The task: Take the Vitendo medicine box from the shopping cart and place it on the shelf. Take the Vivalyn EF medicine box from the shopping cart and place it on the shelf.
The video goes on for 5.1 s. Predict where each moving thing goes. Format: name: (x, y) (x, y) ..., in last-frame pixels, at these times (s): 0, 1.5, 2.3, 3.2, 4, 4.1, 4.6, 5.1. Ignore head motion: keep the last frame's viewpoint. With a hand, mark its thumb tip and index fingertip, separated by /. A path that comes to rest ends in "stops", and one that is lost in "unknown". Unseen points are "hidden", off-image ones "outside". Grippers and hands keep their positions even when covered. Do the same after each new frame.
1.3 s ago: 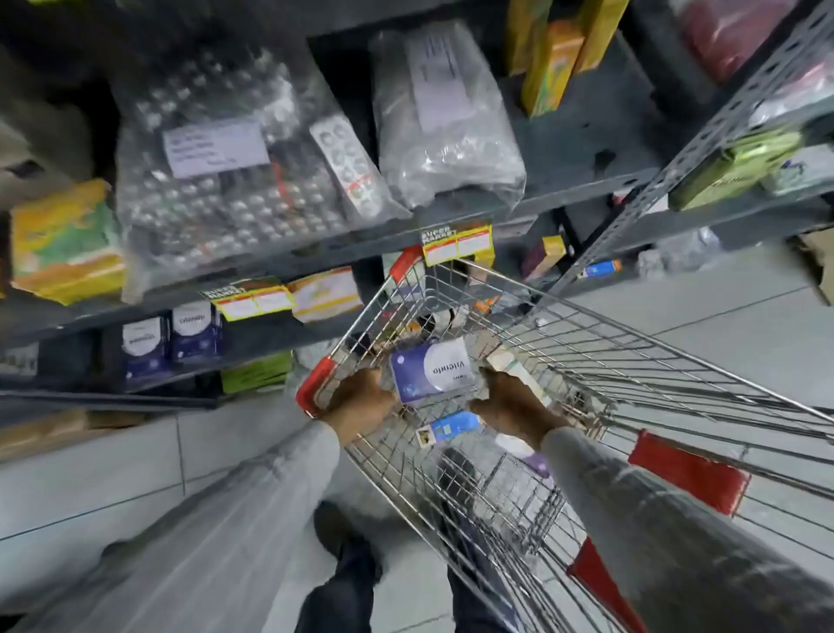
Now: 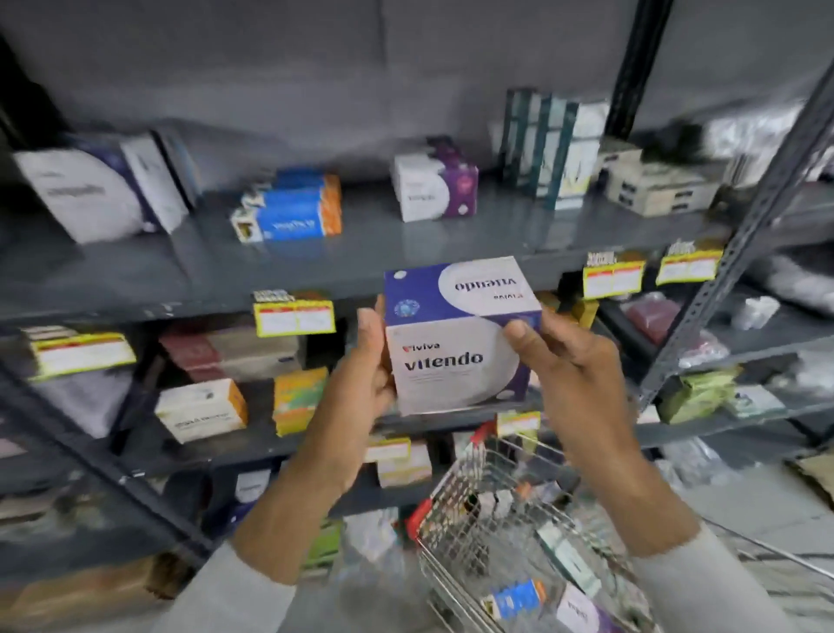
white and blue Vitendo box: (460, 335) (71, 226) stops
blue and orange Vivalyn EF box: (513, 600) (513, 600) (513, 600) (506, 595) (498, 378) (465, 333) (290, 236) (280, 247)
left hand: (374, 317)/(426, 301) outside (494, 543)/(483, 518) (483, 561)/(476, 533) (411, 386)/(393, 343) (369, 346)/(349, 302) (213, 266)/(202, 256) (211, 266)/(202, 253)
right hand: (513, 326)/(498, 306) (231, 249)/(215, 219) (577, 537)/(567, 534) (535, 588)/(524, 580) (540, 399)/(534, 365) (513, 352)/(505, 320) (328, 233)/(310, 211) (318, 241)/(299, 218)

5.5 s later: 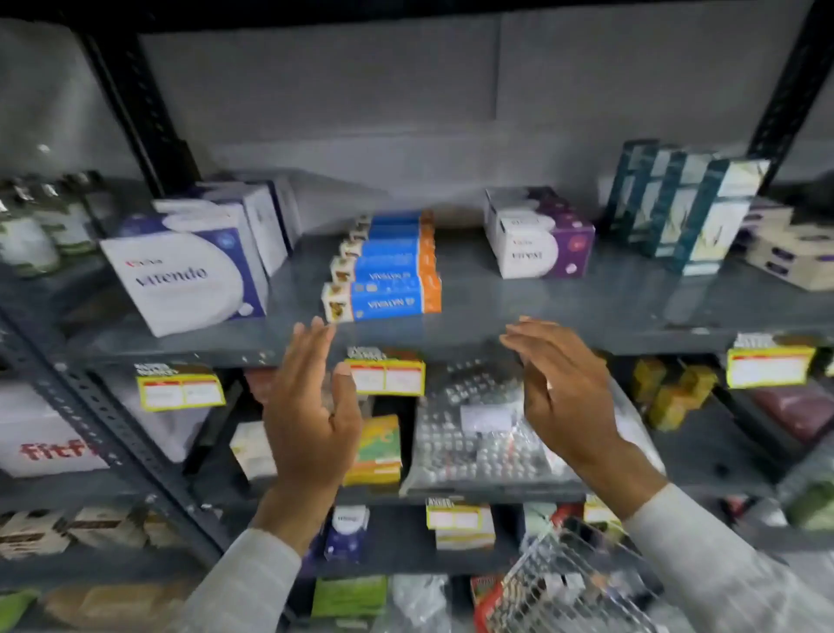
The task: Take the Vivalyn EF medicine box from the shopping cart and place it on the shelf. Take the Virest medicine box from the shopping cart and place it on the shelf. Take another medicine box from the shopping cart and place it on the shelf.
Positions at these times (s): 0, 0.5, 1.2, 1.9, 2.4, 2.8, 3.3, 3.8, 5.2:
white and purple Virest box: outside outside outside (698, 595) (612, 316) (552, 280) stops
left hand: (336, 365)/(325, 326) outside/(568, 623) outside (574, 572)/(561, 527) (487, 340)/(472, 312) (489, 338)/(472, 316) (505, 371)/(497, 332) outside/(579, 623) outside/(587, 622)
right hand: (541, 357)/(513, 336) (705, 629)/(680, 606) outside outside/(717, 562) (633, 344)/(636, 273) (566, 284)/(569, 236) (615, 333)/(619, 286) (681, 614)/(670, 587) outside

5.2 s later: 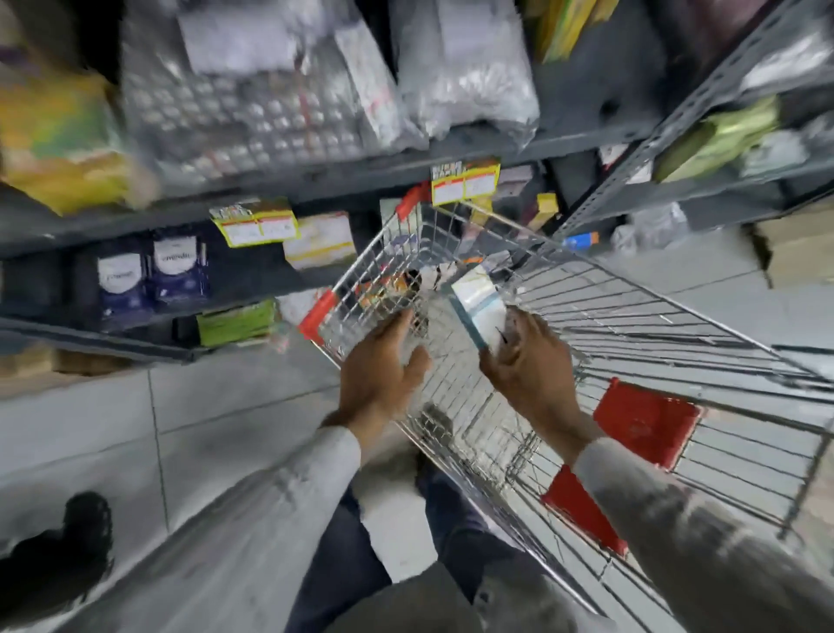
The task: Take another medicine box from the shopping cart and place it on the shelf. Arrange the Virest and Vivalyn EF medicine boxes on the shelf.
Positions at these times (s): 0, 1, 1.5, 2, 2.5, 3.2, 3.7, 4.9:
tall teal and white medicine box: (482, 311) hidden hidden hidden outside outside stops

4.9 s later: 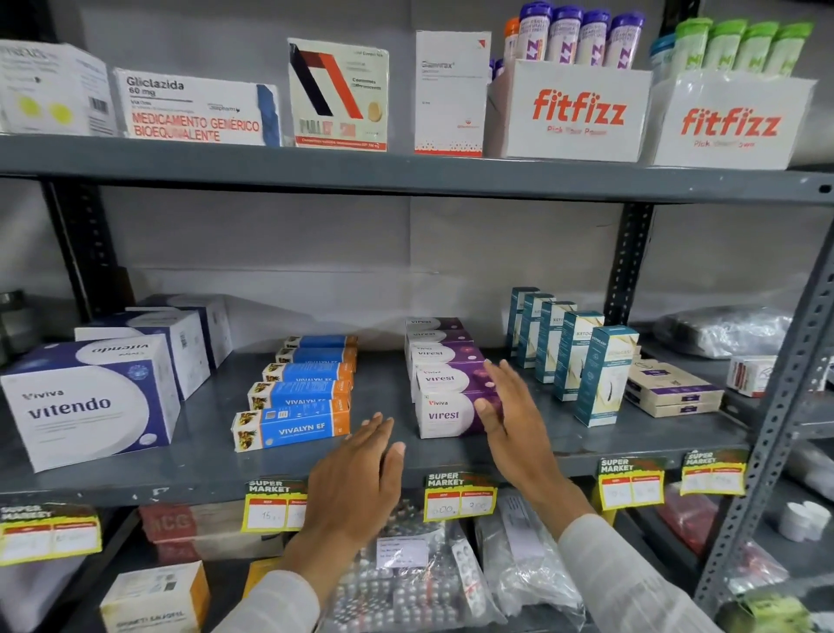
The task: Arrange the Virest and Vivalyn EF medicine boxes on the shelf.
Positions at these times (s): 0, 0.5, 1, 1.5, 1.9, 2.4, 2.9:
white and blue Vitendo box: (92, 402) (92, 402) (92, 402) (92, 402) (110, 399) (97, 392) (97, 392)
blue and orange Vivalyn EF box: (292, 424) (288, 425) (288, 424) (295, 424) (312, 424) stops
left hand: (400, 440)/(392, 412) (198, 467)/(199, 456) (197, 464)/(202, 448) (198, 465)/(205, 447) outside/(10, 404) outside/(19, 379) outside/(15, 382)
right hand: (479, 397)/(487, 363) (315, 424)/(320, 397) (307, 428)/(321, 409) (305, 431)/(322, 406) (113, 403)/(148, 374) (103, 383)/(90, 398) (110, 383)/(100, 398)

